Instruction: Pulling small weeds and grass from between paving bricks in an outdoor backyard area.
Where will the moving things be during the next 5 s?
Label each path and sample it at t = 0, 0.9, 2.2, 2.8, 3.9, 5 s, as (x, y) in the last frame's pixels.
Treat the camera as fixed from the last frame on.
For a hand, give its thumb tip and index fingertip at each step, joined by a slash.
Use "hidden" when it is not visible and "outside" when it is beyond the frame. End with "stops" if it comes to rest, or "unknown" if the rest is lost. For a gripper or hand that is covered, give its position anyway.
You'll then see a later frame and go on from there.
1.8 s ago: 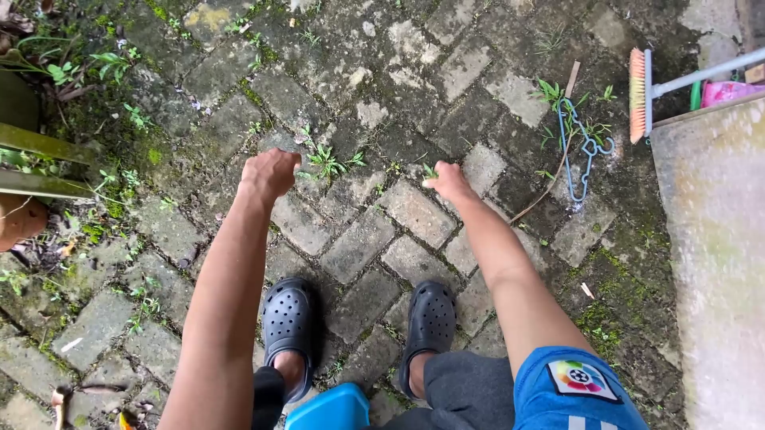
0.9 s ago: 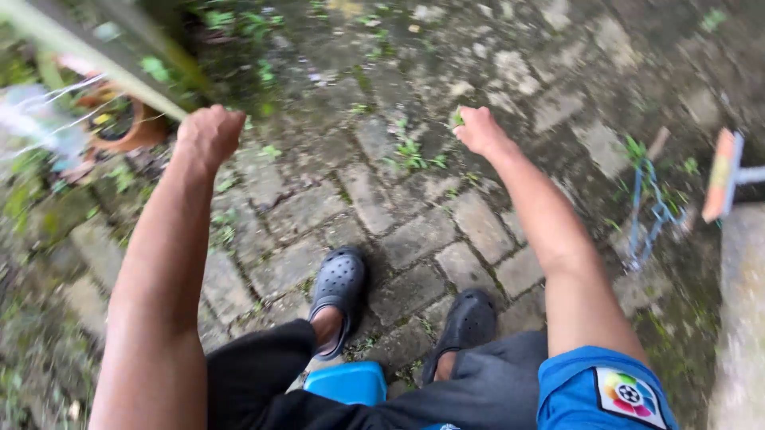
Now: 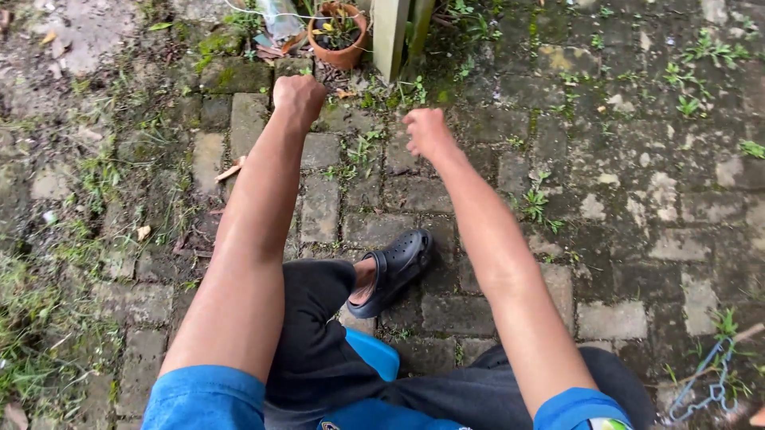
left hand: (309, 106)/(310, 103) (502, 149)/(502, 146) (535, 171)/(560, 172) (476, 151)/(475, 153) (480, 159)/(477, 159) (466, 157)/(471, 162)
right hand: (408, 123)/(405, 121) (690, 256)/(686, 253) (639, 249)/(641, 249) (542, 262)/(547, 254) (572, 260)/(573, 263) (587, 230)/(611, 231)

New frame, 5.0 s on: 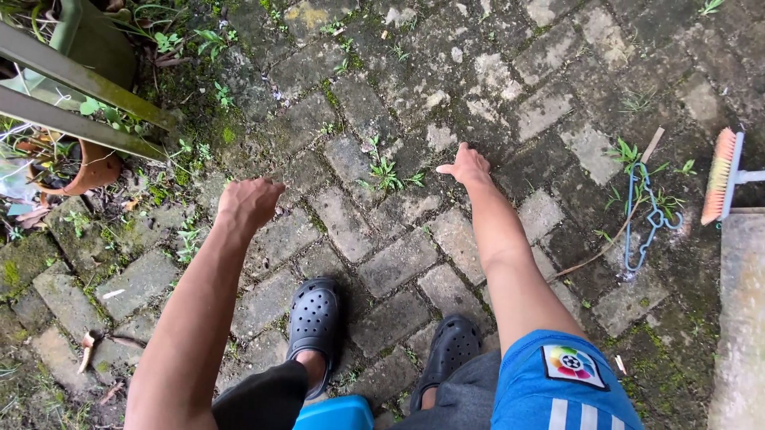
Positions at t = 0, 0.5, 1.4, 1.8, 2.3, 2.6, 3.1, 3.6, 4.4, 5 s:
thin grass blades: hidden hidden hidden hidden (512, 203) (514, 201) (491, 202) (500, 197) (404, 151) (169, 217)
small bright green sprig: (416, 179) (416, 179) (416, 179) (416, 179) (416, 179) (404, 176) hidden hidden hidden (128, 286)
left hand: (260, 201)/(276, 195) (257, 201)/(270, 199) (258, 202)/(270, 198) (343, 180)/(346, 182) (404, 185)/(409, 173) (406, 177)/(407, 173) (381, 182)/(381, 171) (372, 184)/(371, 180) (142, 216)/(142, 216) (71, 264)/(64, 265)
right hand: (438, 169)/(462, 150) (444, 165)/(441, 162) (442, 163)/(443, 166) (462, 163)/(459, 170) (501, 219)/(504, 232) (508, 214)/(509, 227) (487, 211)/(489, 224) (491, 208)/(494, 220) (404, 159)/(415, 162) (196, 239)/(179, 215)

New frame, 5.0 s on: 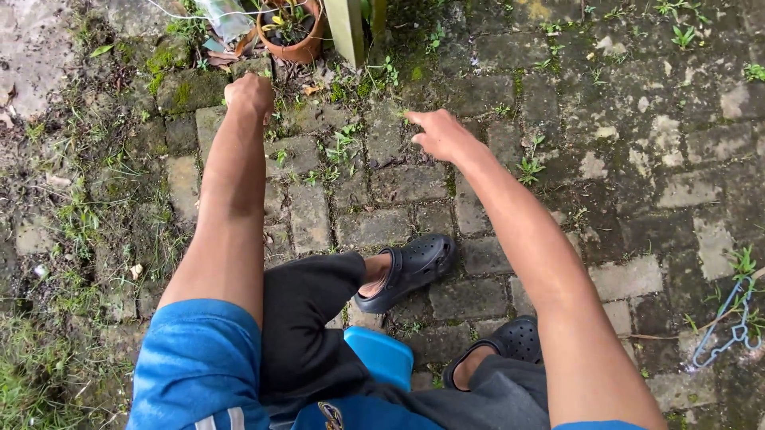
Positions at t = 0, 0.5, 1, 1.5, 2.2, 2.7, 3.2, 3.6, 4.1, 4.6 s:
leafy green weed clump: (528, 171) (528, 171) (528, 171) (528, 171) (528, 171) (528, 171) (528, 171) (527, 183) (511, 178) (488, 153)
left hand: (269, 112)/(262, 110) (322, 102)/(317, 98) (450, 122)/(448, 118) (519, 149)/(535, 138) (527, 159)/(526, 157) (533, 162)/(530, 158) (516, 158)/(515, 155) (526, 190)/(516, 173) (508, 172)/(499, 174) (498, 154)/(490, 157)
right hand: (414, 142)/(405, 116) (529, 142)/(535, 159) (611, 243)/(612, 221) (621, 257)/(607, 249) (616, 257)/(604, 251) (618, 262)/(607, 255) (616, 270)/(604, 263) (616, 268)/(602, 261) (616, 275)/(603, 267) (613, 268)/(605, 258)

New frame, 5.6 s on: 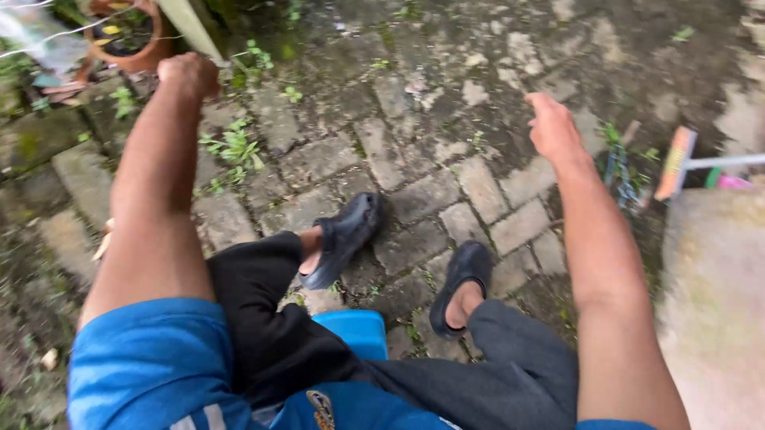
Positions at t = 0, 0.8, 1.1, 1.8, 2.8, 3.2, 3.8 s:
left hand: (220, 89)/(205, 75) (307, 59)/(306, 68) (295, 92)/(299, 92) (359, 101)/(361, 105) (346, 119)/(346, 123) (333, 125)/(335, 128) (329, 120)/(334, 125)
right hand: (547, 124)/(528, 100) (480, 164)/(485, 166) (458, 179)/(461, 178) (473, 143)/(474, 147) (472, 135)/(481, 141) (487, 134)/(484, 144) (438, 127)/(449, 122)

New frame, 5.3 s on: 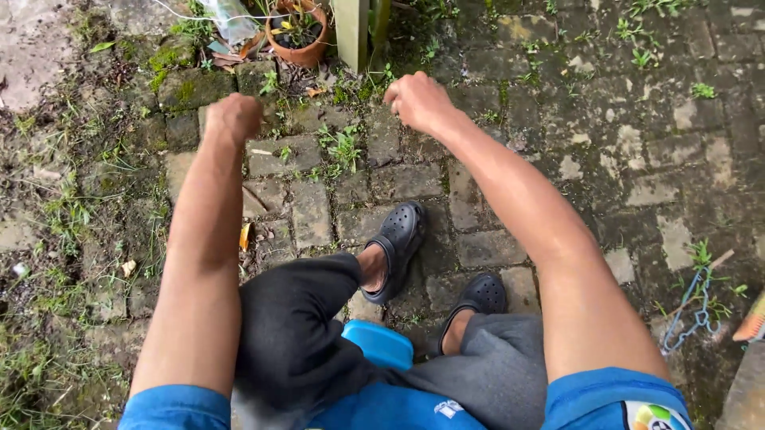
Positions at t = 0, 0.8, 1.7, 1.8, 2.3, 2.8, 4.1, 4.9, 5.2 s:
left hand: (249, 126)/(247, 134) (92, 166)/(110, 158) (290, 81)/(290, 85) (301, 93)/(305, 96) (281, 135)/(283, 137) (264, 160)/(271, 159) (291, 126)/(291, 126) (344, 112)/(342, 117) (329, 107)/(336, 109)
right hand: (394, 108)/(385, 107) (436, 121)/(448, 99) (431, 118)/(421, 103) (428, 122)/(422, 111) (403, 134)/(395, 122) (414, 134)/(415, 138) (428, 143)/(436, 149) (496, 131)/(502, 139) (492, 125)/(501, 113)

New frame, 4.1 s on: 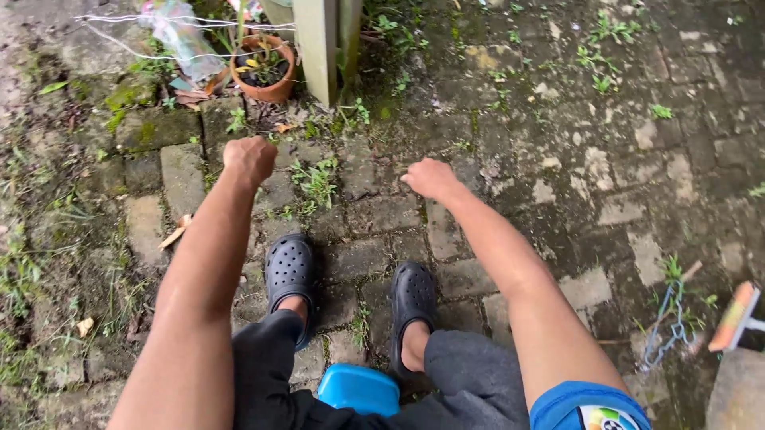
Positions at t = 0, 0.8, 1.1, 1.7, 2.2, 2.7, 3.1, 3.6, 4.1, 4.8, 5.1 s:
left hand: (261, 167)/(261, 166) (315, 154)/(314, 158) (300, 147)/(308, 147) (284, 182)/(294, 181) (273, 176)/(280, 178) (209, 129)/(218, 130) (174, 159)/(175, 141) (231, 195)/(232, 192) (157, 234)/(205, 191) (212, 156)/(212, 155) (268, 156)/(273, 149)
right hand: (403, 179)/(411, 183) (469, 160)/(476, 167) (465, 153)/(473, 141) (469, 152)/(471, 147) (430, 151)/(431, 157) (348, 165)/(349, 166) (423, 119)/(402, 116) (456, 143)/(456, 147) (421, 177)/(404, 184) (429, 135)/(426, 136) (418, 118)/(412, 120)

